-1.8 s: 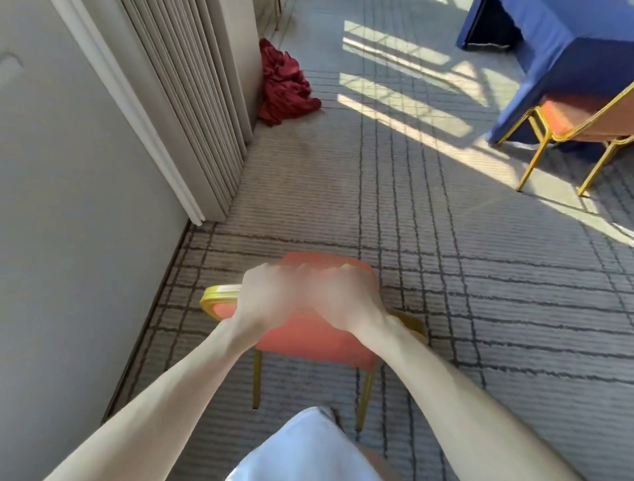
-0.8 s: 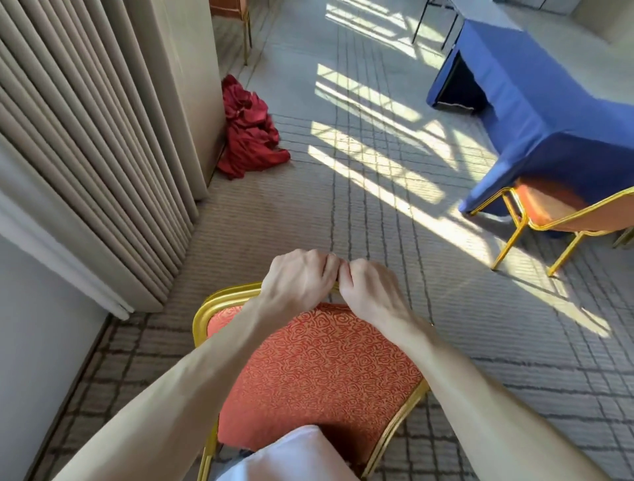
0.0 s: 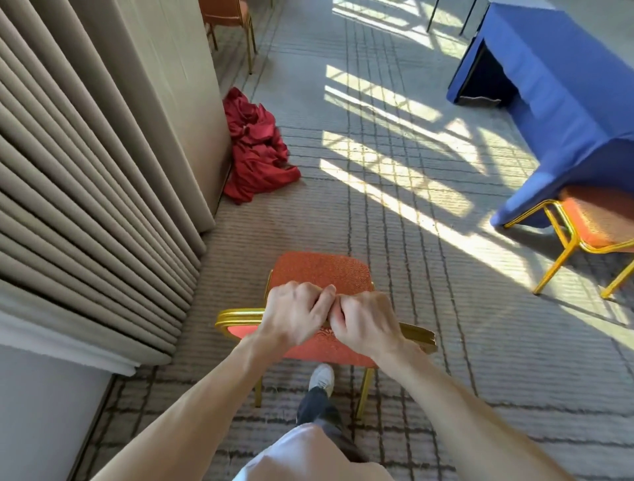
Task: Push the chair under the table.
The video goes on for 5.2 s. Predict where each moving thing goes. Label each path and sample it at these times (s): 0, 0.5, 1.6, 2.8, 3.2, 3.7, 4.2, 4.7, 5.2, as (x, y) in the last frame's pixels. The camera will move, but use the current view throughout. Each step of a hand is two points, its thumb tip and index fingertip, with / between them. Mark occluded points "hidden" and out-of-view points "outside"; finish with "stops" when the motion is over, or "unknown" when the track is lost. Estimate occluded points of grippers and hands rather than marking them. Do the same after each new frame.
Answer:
orange banquet chair with gold frame: (322, 317) (340, 216) (347, 75) (375, 23) (389, 11) (437, 1) (475, 22) (494, 17) (496, 18)
left hand: (331, 284)/(311, 314) (338, 146)/(332, 161) (356, 31)/(344, 49) outside/(370, 5) outside outside (482, 18)/(485, 19) (521, 4)/(518, 12) (522, 9)/(523, 13)
right hand: (337, 295)/(346, 317) (344, 149)/(356, 174) (361, 34)/(366, 54) outside/(383, 6) outside outside/(453, 4) (484, 15)/(479, 20) (527, 2)/(517, 22) (530, 3)/(521, 17)

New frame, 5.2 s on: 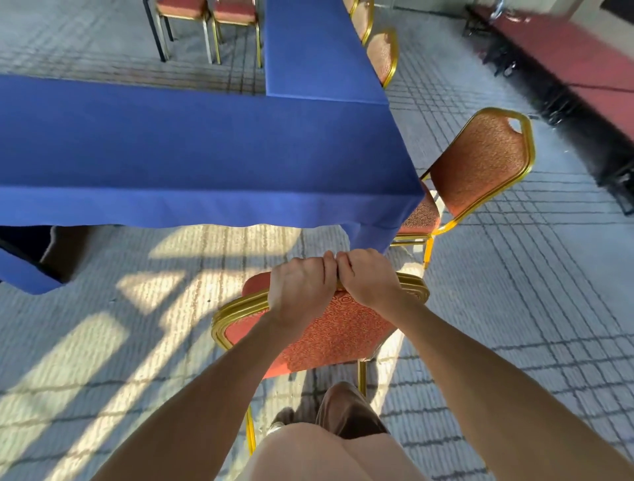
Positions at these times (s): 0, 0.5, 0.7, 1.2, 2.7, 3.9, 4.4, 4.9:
orange banquet chair with gold frame: (319, 327) (340, 282) (348, 263) (363, 249) (332, 198) (332, 185) (341, 159) (284, 202)
left hand: (325, 267)/(317, 260) (336, 221)/(331, 251) (347, 246)/(335, 267) (341, 233)/(330, 246) (330, 197)/(325, 210) (326, 174)/(325, 180) (298, 147)/(297, 164) (49, 267)/(61, 292)
right hand: (336, 252)/(340, 272) (355, 228)/(359, 253) (359, 245)/(361, 268) (349, 234)/(359, 256) (335, 196)/(345, 214) (343, 193)/(341, 187) (293, 152)/(307, 167) (74, 273)/(62, 267)

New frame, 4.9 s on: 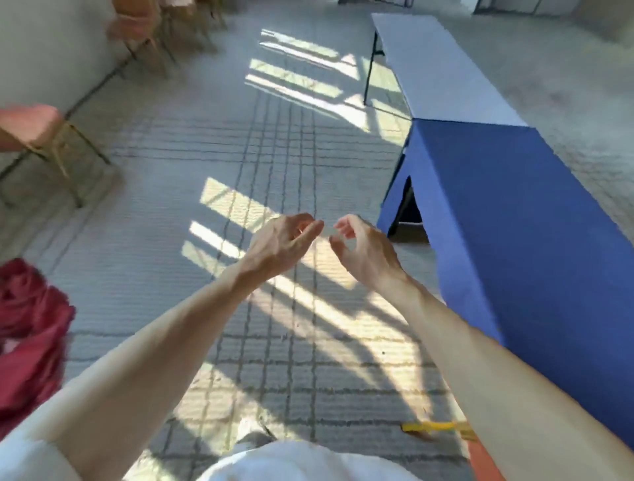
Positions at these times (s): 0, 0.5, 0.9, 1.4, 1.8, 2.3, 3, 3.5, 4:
orange banquet chair with gold frame: (32, 134) (32, 134) (32, 134) (32, 134) (32, 134) (32, 134) outside outside outside
left hand: (323, 221)/(317, 233) outside outside outside outside outside outside outside outside
right hand: (332, 236)/(339, 228) (43, 117)/(52, 107) outside outside outside outside outside outside outside

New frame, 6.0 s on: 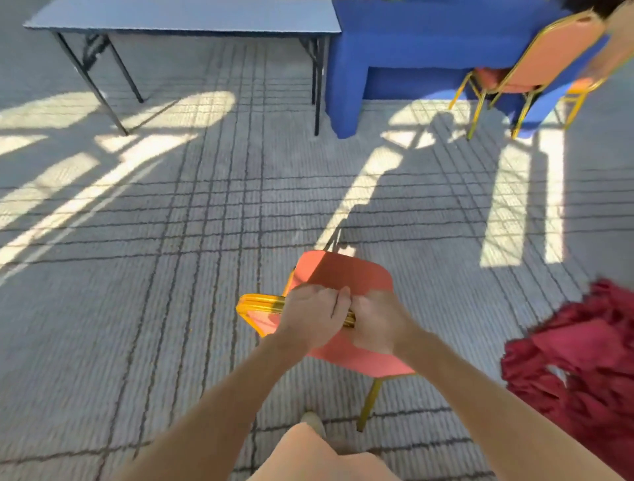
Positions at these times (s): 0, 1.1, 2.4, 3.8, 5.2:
orange banquet chair with gold frame: (332, 317) (379, 164) (460, 78) (490, 29) (512, 6)
left hand: (334, 295)/(331, 298) (396, 100)/(395, 106) (471, 42)/(463, 51) (504, 5)/(496, 18) outside
right hand: (337, 324)/(348, 319) (391, 121)/(397, 122) (469, 50)/(472, 55) (497, 19)/(498, 22) outside

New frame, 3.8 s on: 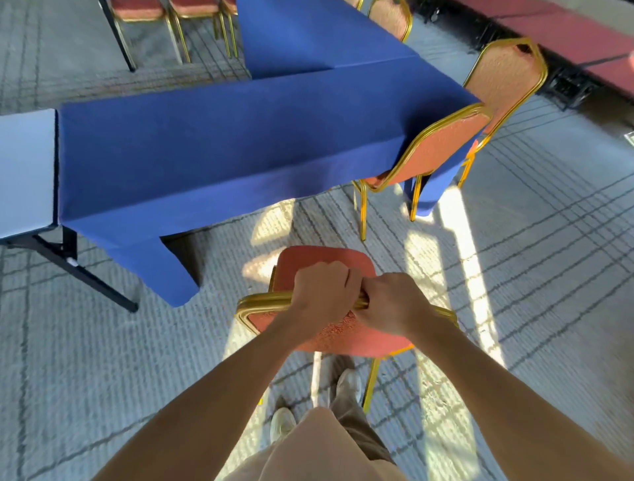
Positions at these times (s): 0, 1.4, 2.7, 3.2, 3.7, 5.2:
orange banquet chair with gold frame: (337, 317) (374, 145) (399, 122) (389, 123) (372, 119) (366, 120)
left hand: (352, 265)/(343, 276) (360, 98)/(355, 114) (383, 104)/(376, 125) (376, 104)/(377, 120) (358, 108)/(358, 125) (356, 110)/(356, 124)
right hand: (346, 301)/(351, 291) (361, 117)/(365, 119) (384, 127)/(384, 128) (379, 124)/(380, 125) (367, 121)/(368, 121) (366, 126)/(369, 126)

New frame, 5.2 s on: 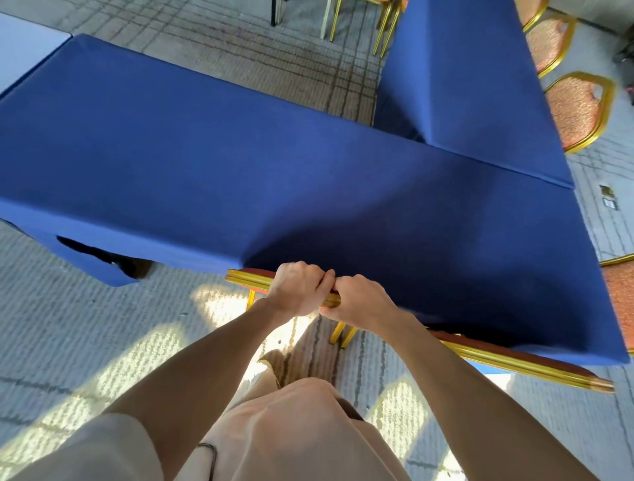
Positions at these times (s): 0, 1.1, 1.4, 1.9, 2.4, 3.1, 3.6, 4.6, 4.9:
orange banquet chair with gold frame: (322, 300) (196, 338) hidden hidden hidden hidden hidden hidden hidden
left hand: (331, 265)/(320, 283) outside unknown
right hand: (323, 304)/(335, 301) outside unknown

